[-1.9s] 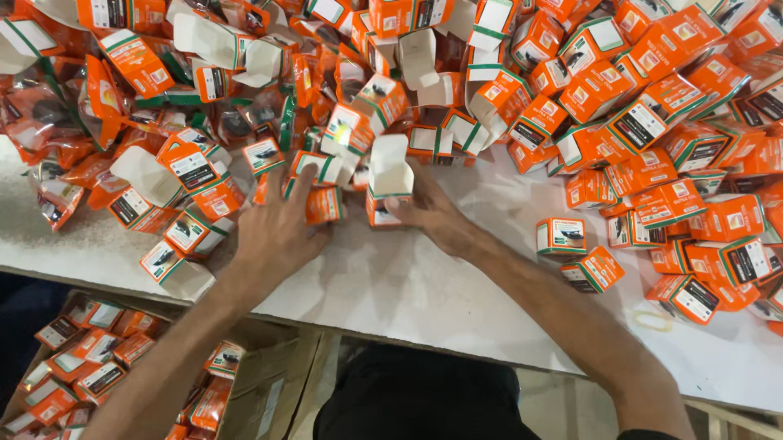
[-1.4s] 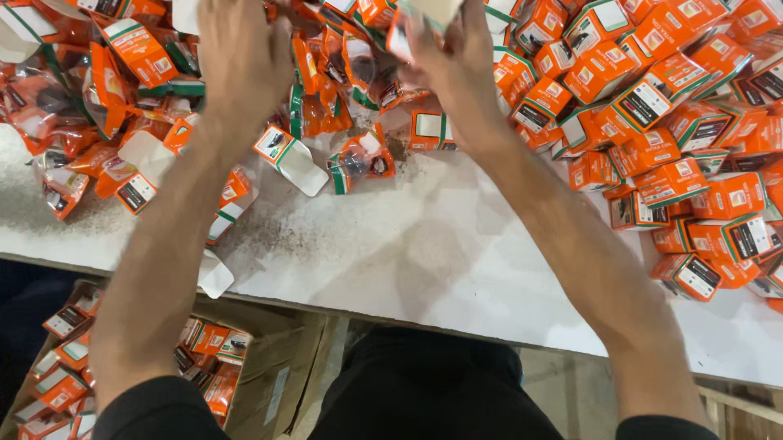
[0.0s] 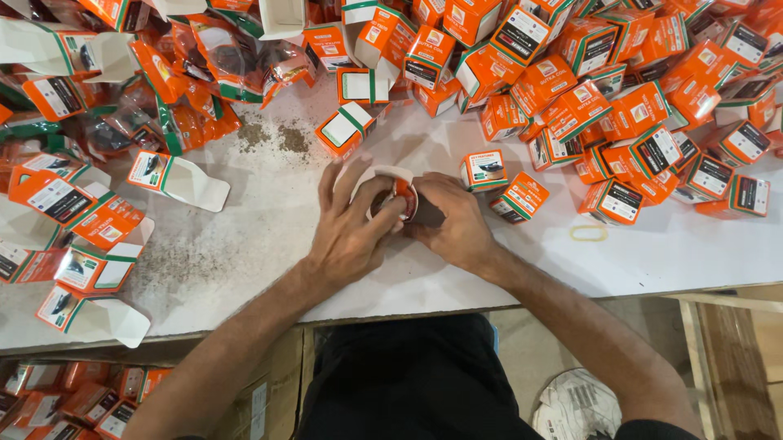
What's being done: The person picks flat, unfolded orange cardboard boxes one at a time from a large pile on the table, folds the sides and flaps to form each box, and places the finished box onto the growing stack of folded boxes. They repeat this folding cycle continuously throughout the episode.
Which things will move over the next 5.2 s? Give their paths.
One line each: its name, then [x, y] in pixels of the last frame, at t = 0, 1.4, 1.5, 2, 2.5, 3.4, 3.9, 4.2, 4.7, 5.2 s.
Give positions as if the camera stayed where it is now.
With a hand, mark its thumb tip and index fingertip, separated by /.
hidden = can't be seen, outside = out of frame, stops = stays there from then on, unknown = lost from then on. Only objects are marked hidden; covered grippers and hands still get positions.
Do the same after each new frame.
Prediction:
orange cardboard box: [389, 198] [399, 199] [397, 206] [402, 203] [538, 84] [619, 74] stops
orange cardboard box: [345, 127] [345, 127] [345, 127] [345, 127] [346, 124] [382, 195] [380, 186] stops
orange plastic packet: [284, 67] [284, 67] [284, 67] [284, 67] [284, 67] [312, 139] [380, 196] [375, 184] [378, 179] [380, 189]
left hand: [399, 223]/[402, 207] [399, 214]/[403, 183] [395, 236]/[401, 198] [393, 229]/[393, 215] [354, 157]/[318, 95] [300, 149]/[297, 125] [376, 214]/[382, 180] [377, 202]/[383, 177] [385, 190]/[377, 172] [379, 184]/[382, 173]
right hand: [402, 232]/[405, 188] [406, 223]/[420, 188] [407, 222]/[430, 178] [404, 225]/[428, 176] [476, 155]/[563, 108] [386, 223]/[395, 173] [389, 217]/[390, 169] [386, 218]/[387, 169] [380, 218]/[388, 169] [384, 217]/[407, 158]

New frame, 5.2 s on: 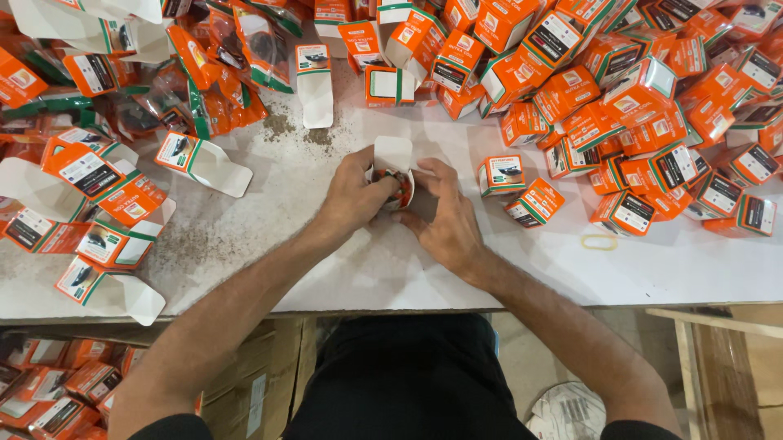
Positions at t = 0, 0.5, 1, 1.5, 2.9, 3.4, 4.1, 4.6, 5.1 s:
orange cardboard box: [314, 73] [314, 73] [314, 73] [314, 73] [370, 211] [413, 199] [392, 188] [394, 190] [395, 196]
orange plastic packet: [264, 49] [264, 49] [264, 49] [264, 49] [236, 47] [399, 213] [394, 190] [397, 192] hidden
left hand: [393, 184]/[396, 173] [383, 176]/[384, 179] [392, 217]/[397, 189] [387, 223]/[388, 209] [310, 78]/[298, 50] [389, 232]/[386, 224] [394, 182]/[389, 177] [378, 176]/[381, 178] [389, 224]/[394, 195]
right hand: [397, 216]/[425, 160] [402, 214]/[399, 189] [403, 214]/[422, 169] [404, 213]/[410, 188] [384, 238]/[381, 203] [403, 219]/[400, 174] [396, 218]/[415, 168] [400, 219]/[398, 188] [405, 218]/[423, 181]

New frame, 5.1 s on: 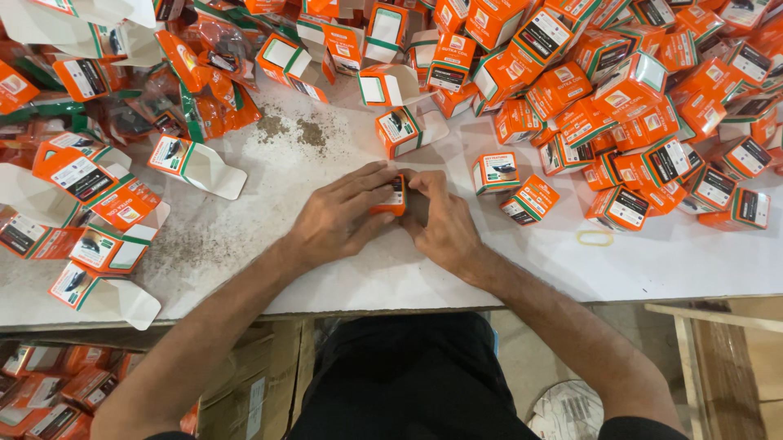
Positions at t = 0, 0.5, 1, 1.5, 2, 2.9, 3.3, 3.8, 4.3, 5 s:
orange cardboard box: [390, 196] [395, 195] [561, 43] hidden hidden hidden hidden hidden hidden hidden
orange cardboard box: [399, 130] [399, 130] [404, 129] [393, 178] [380, 192] [385, 183] [379, 191] [379, 192] [388, 200] [388, 191]
orange plastic packet: [235, 108] [235, 108] [235, 108] [235, 108] [290, 142] [390, 188] [380, 188] [378, 186] hidden hidden
left hand: [385, 224]/[389, 195] [383, 221]/[382, 212] [407, 157]/[393, 108] [299, 155]/[301, 124] [266, 177]/[270, 129] [385, 206]/[389, 181] [382, 185]/[371, 169] [365, 187]/[376, 183] [395, 223]/[395, 194] [382, 224]/[397, 203]
right hand: [401, 218]/[418, 180] [396, 217]/[416, 178] [494, 115]/[577, 57] [390, 207]/[407, 153] [381, 223]/[393, 170] [390, 225]/[398, 172] [391, 220]/[395, 169] [390, 219]/[385, 183] [402, 214]/[411, 184] [391, 218]/[403, 168]

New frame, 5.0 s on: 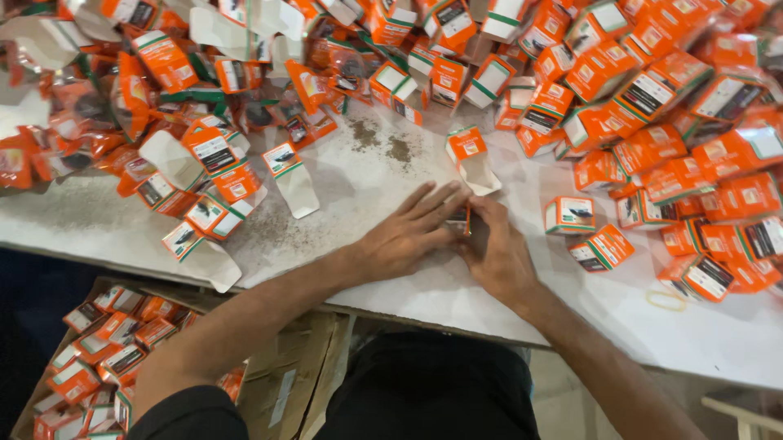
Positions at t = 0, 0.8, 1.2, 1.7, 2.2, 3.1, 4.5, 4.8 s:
orange cardboard box: [469, 152] [487, 192] [460, 216] [465, 223] [456, 216] [453, 214] [733, 73] hidden
orange plastic packet: [349, 67] [349, 67] [338, 63] [457, 219] [459, 216] hidden hidden hidden
orange cardboard box: [395, 89] [395, 89] [395, 89] [395, 89] [395, 89] [395, 89] [410, 96] [457, 198]
left hand: [444, 248]/[464, 231] [462, 249]/[467, 179] [356, 110]/[366, 64] [432, 244]/[442, 218] [453, 221]/[457, 210] [454, 205]/[452, 199] [384, 112]/[406, 68] [430, 223]/[446, 190]
right hand: [453, 244]/[476, 199] [463, 219]/[491, 169] [451, 236]/[464, 191] [450, 241]/[462, 199] [450, 242]/[464, 199] [450, 238]/[467, 208] [495, 182]/[543, 127] [461, 199]/[441, 188]

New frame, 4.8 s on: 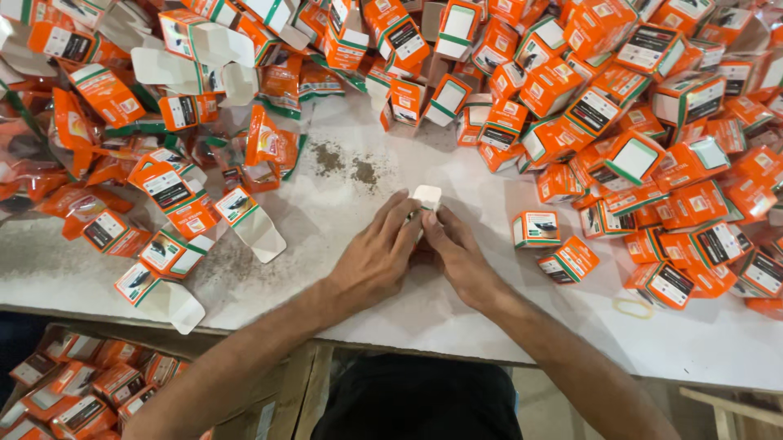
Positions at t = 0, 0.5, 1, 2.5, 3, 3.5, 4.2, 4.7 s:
orange cardboard box: [425, 218] [419, 226] [436, 234] [419, 220] [426, 222] [432, 230] hidden hidden
orange plastic packet: [269, 143] [257, 139] [423, 226] hidden hidden hidden hidden hidden
orange cardboard box: [405, 101] [405, 101] [405, 101] [405, 101] [405, 101] [405, 101] [396, 98] [422, 214]
orange plastic packet: [259, 175] [259, 175] [259, 175] [259, 175] [259, 175] [259, 175] [259, 175] [262, 152]
left hand: [401, 242]/[414, 209] [321, 158]/[332, 134] [413, 248]/[429, 229] [424, 215]/[417, 213] [420, 238]/[425, 221] [408, 257]/[407, 248] [396, 124]/[384, 107] [285, 153]/[240, 144]
right hand: [429, 216]/[410, 206] [413, 256]/[437, 190] [429, 251]/[431, 216] [426, 249]/[428, 213] [429, 244]/[450, 214] [426, 254]/[444, 200] [421, 230]/[453, 169] [414, 237]/[436, 196]

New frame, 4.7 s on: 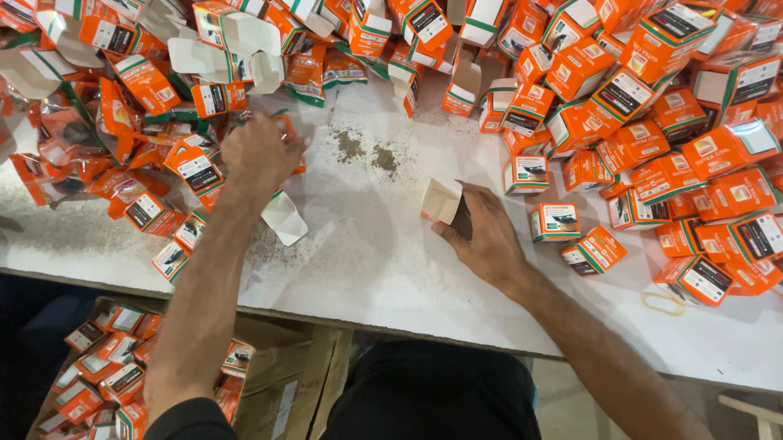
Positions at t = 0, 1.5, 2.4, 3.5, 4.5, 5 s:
orange cardboard box: [443, 203] [438, 209] [441, 221] [676, 46] hidden hidden
orange plastic packet: [288, 139] [441, 205] hidden hidden hidden hidden
orange cardboard box: [405, 81] [405, 81] [405, 81] [405, 84] [360, 170] [434, 150]
orange plastic packet: [306, 75] [306, 75] [306, 75] [306, 75] [342, 95] [345, 138]
left hand: [310, 141]/[268, 133] [440, 198]/[435, 191] [435, 232]/[447, 210] [417, 108]/[393, 72] [351, 116]/[343, 80] [362, 150]/[346, 130]
right hand: [435, 226]/[458, 185] [446, 232]/[456, 191] [447, 241]/[470, 203] [554, 130]/[650, 66] [365, 216]/[339, 169] [445, 193]/[421, 158]

